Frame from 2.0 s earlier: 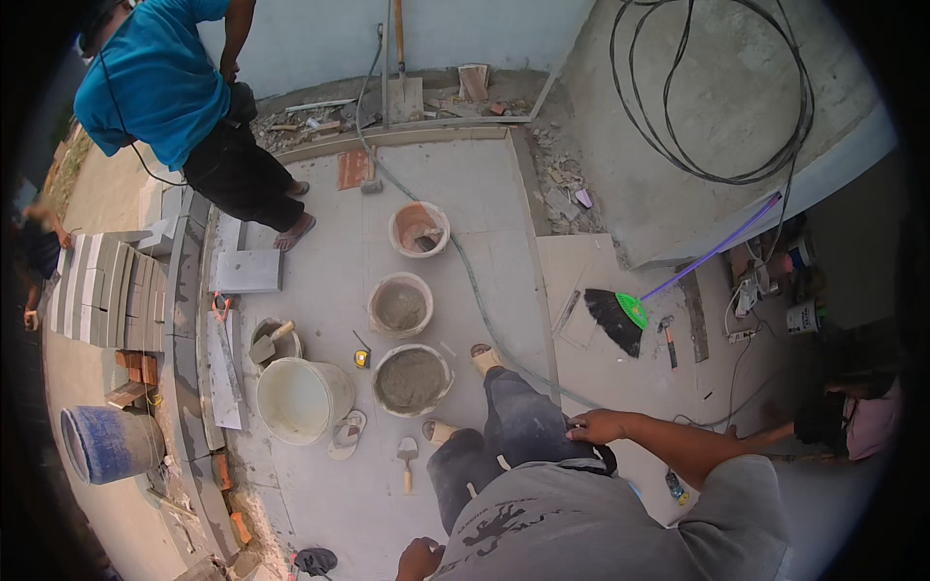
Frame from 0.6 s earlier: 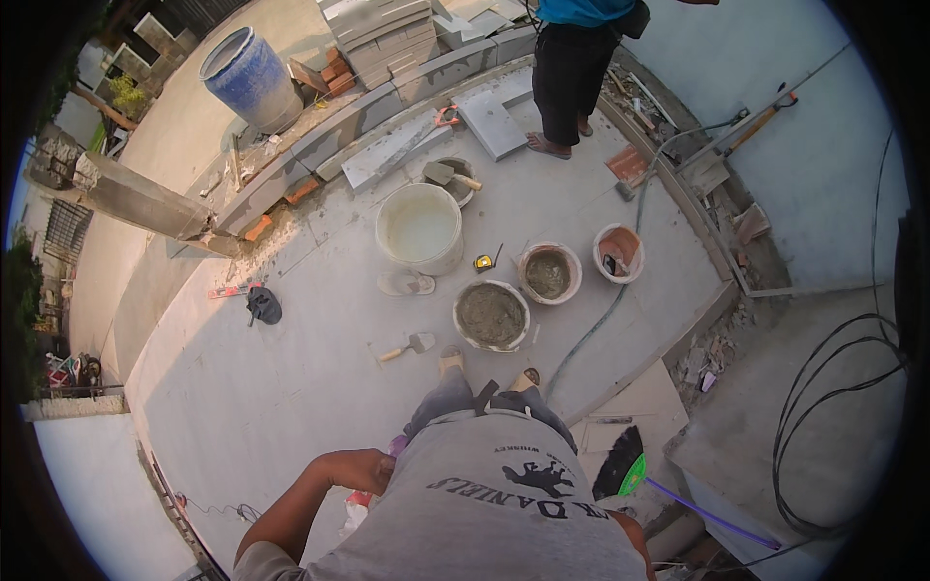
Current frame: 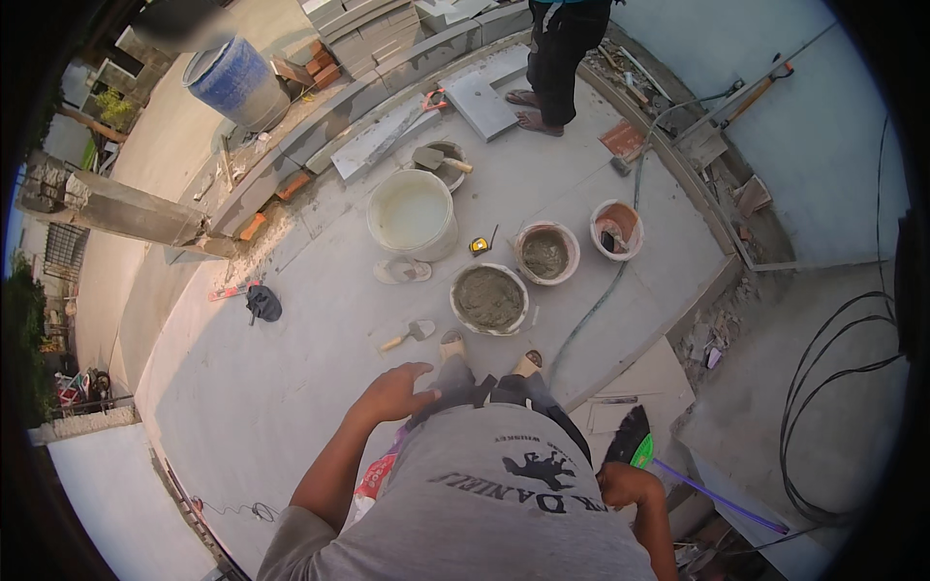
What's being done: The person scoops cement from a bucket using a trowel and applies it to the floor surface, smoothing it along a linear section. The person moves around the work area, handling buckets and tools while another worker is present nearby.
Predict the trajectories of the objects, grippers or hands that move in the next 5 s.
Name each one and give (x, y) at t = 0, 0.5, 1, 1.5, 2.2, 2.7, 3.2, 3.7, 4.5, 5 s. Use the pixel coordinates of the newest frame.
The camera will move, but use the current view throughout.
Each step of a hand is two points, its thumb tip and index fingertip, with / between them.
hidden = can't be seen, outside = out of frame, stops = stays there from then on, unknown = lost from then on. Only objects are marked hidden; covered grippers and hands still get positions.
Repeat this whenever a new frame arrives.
left hand: (439, 397)/(431, 368) (69, 417)/(39, 261) (180, 361)/(204, 337) (470, 367)/(467, 364) (473, 378)/(467, 368) (468, 379)/(456, 372) (476, 393)/(465, 392) (466, 377)/(455, 378) (419, 373)/(408, 368) (408, 358)/(402, 357)

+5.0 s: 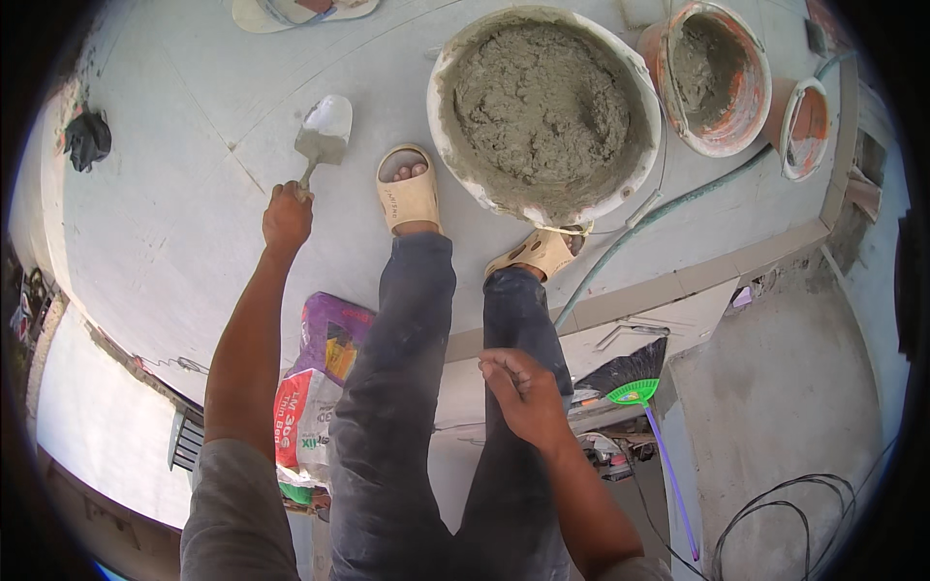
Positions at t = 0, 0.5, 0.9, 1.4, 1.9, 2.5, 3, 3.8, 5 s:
wooden-handled cement trowel: (317, 151) (595, 142) (566, 168) (602, 165) (553, 170) (591, 172) (552, 164) (535, 158) (805, 288)
left hand: (308, 197)/(295, 190) (441, 442)/(403, 401) (432, 422)/(396, 395) (426, 416)/(395, 396) (423, 410)/(391, 394) (423, 407)/(388, 390) (423, 408)/(388, 391) (420, 399)/(382, 383) (524, 322)/(515, 317)
right hand: (484, 371)/(484, 357) (617, 236)/(636, 191) (572, 231)/(584, 220) (616, 197)/(637, 203) (556, 208)/(572, 202) (605, 203)/(619, 232) (557, 196)/(572, 194) (551, 167)/(562, 185) (808, 332)/(792, 336)

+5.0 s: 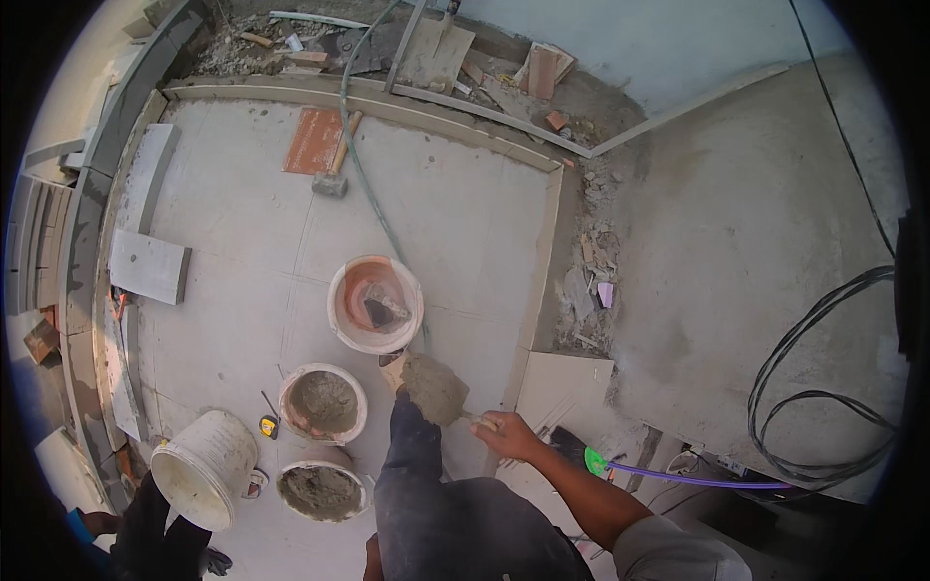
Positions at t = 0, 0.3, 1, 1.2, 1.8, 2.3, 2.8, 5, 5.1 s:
wooden-handled cement trowel: (453, 407) (483, 312) (574, 185) (590, 172) (580, 191) (576, 211) (555, 185) (585, 176) (591, 175)
left hand: (388, 540)/(393, 538) (360, 503)/(367, 501) (413, 440)/(396, 436) (414, 398)/(398, 402) (473, 281)/(419, 256) (437, 277)/(388, 242) (439, 284)/(393, 256) stops
right hand: (473, 433)/(483, 437) (496, 335)/(504, 352) (591, 198)/(594, 200) (596, 184)/(598, 175) (584, 197)/(581, 208) (579, 212)/(571, 225) (560, 190)/(559, 203) (585, 189)/(588, 195) (596, 187)/(599, 191)

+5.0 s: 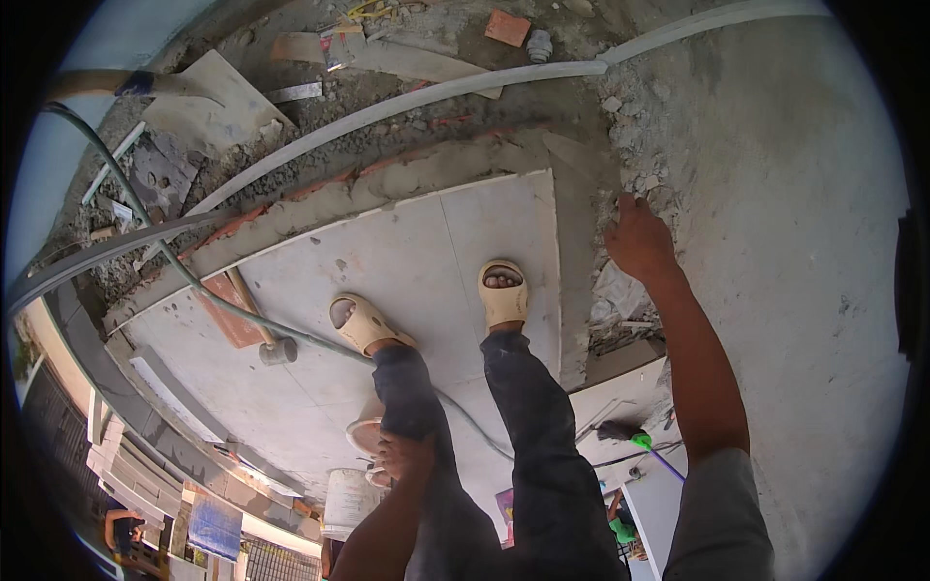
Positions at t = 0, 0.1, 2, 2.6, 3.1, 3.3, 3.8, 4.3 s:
wooden-handled cement trowel: (599, 182) (612, 168) (570, 196) (524, 353) (482, 466) (478, 467) (483, 461) (602, 399)
whitish bucket full of cement: (419, 497) (419, 497) (419, 497) (419, 497) (419, 497) (422, 496) (416, 521) (379, 565)
left hand: (433, 437)/(378, 435) (433, 436)/(379, 434) (487, 469)/(463, 460) (470, 495)/(471, 493) (471, 480)/(483, 467) (468, 479)/(473, 463) (441, 542)/(447, 545) outside
right hand: (597, 231)/(607, 228) (623, 208)/(629, 204) (577, 216)/(579, 228) (539, 363)/(555, 369) (490, 477)/(504, 475) (488, 482)/(502, 481) (494, 477)/(511, 473) (611, 418)/(621, 414)

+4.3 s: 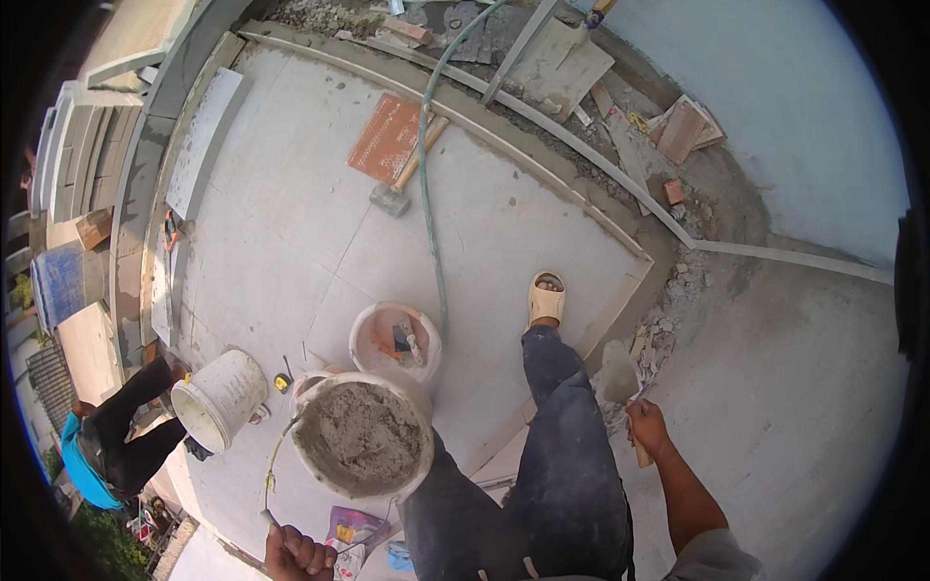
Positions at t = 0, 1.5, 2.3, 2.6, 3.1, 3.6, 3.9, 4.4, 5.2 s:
wooden-handled cement trowel: (625, 392) (512, 258) (523, 260) (573, 254) (653, 252) (633, 269) (628, 276) (591, 255) (629, 248)
whitish bucket full of cement: (362, 437) (504, 232) stops
left hand: (257, 536)/(277, 558) (499, 411)/(447, 396) (503, 399)/(464, 397) (494, 403)/(448, 398) (488, 403)/(442, 393) (483, 403)/(439, 391) (484, 404)/(439, 393) (491, 402)/(444, 393) (491, 403)/(447, 395)
right hand: (627, 407)/(629, 412) (523, 280)/(529, 279) (538, 275)/(540, 278) (596, 280)/(592, 270) (646, 268)/(650, 255) (629, 285)/(629, 288) (626, 283)/(615, 289) (601, 268)/(597, 277) (635, 258)/(621, 266)

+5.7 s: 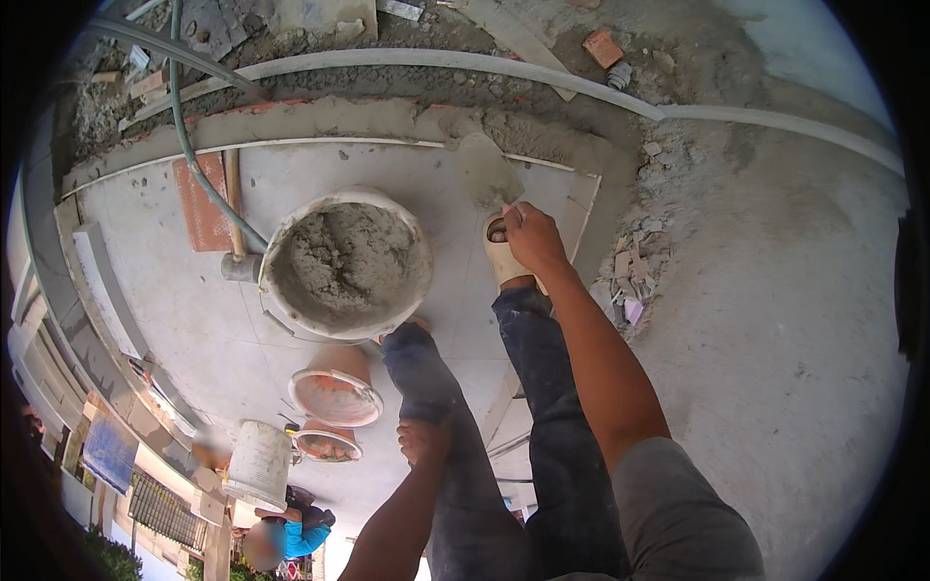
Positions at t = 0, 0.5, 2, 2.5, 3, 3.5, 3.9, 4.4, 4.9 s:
wooden-handled cement trowel: (500, 192) (572, 217) (389, 268) (464, 134) (499, 148) (482, 195) (414, 151) (517, 173) (446, 252)
left hand: (451, 418)/(404, 425) (452, 418)/(408, 424) (463, 402)/(422, 420) (457, 409)/(417, 422) stops
right hand: (515, 207)/(520, 218) (576, 230)/(566, 248) (404, 287)/(424, 276) (498, 185)/(501, 157) (501, 187)/(510, 186) (488, 209)/(483, 228) (424, 168)/(436, 178) (523, 196)/(532, 208) (471, 300)/(484, 282)

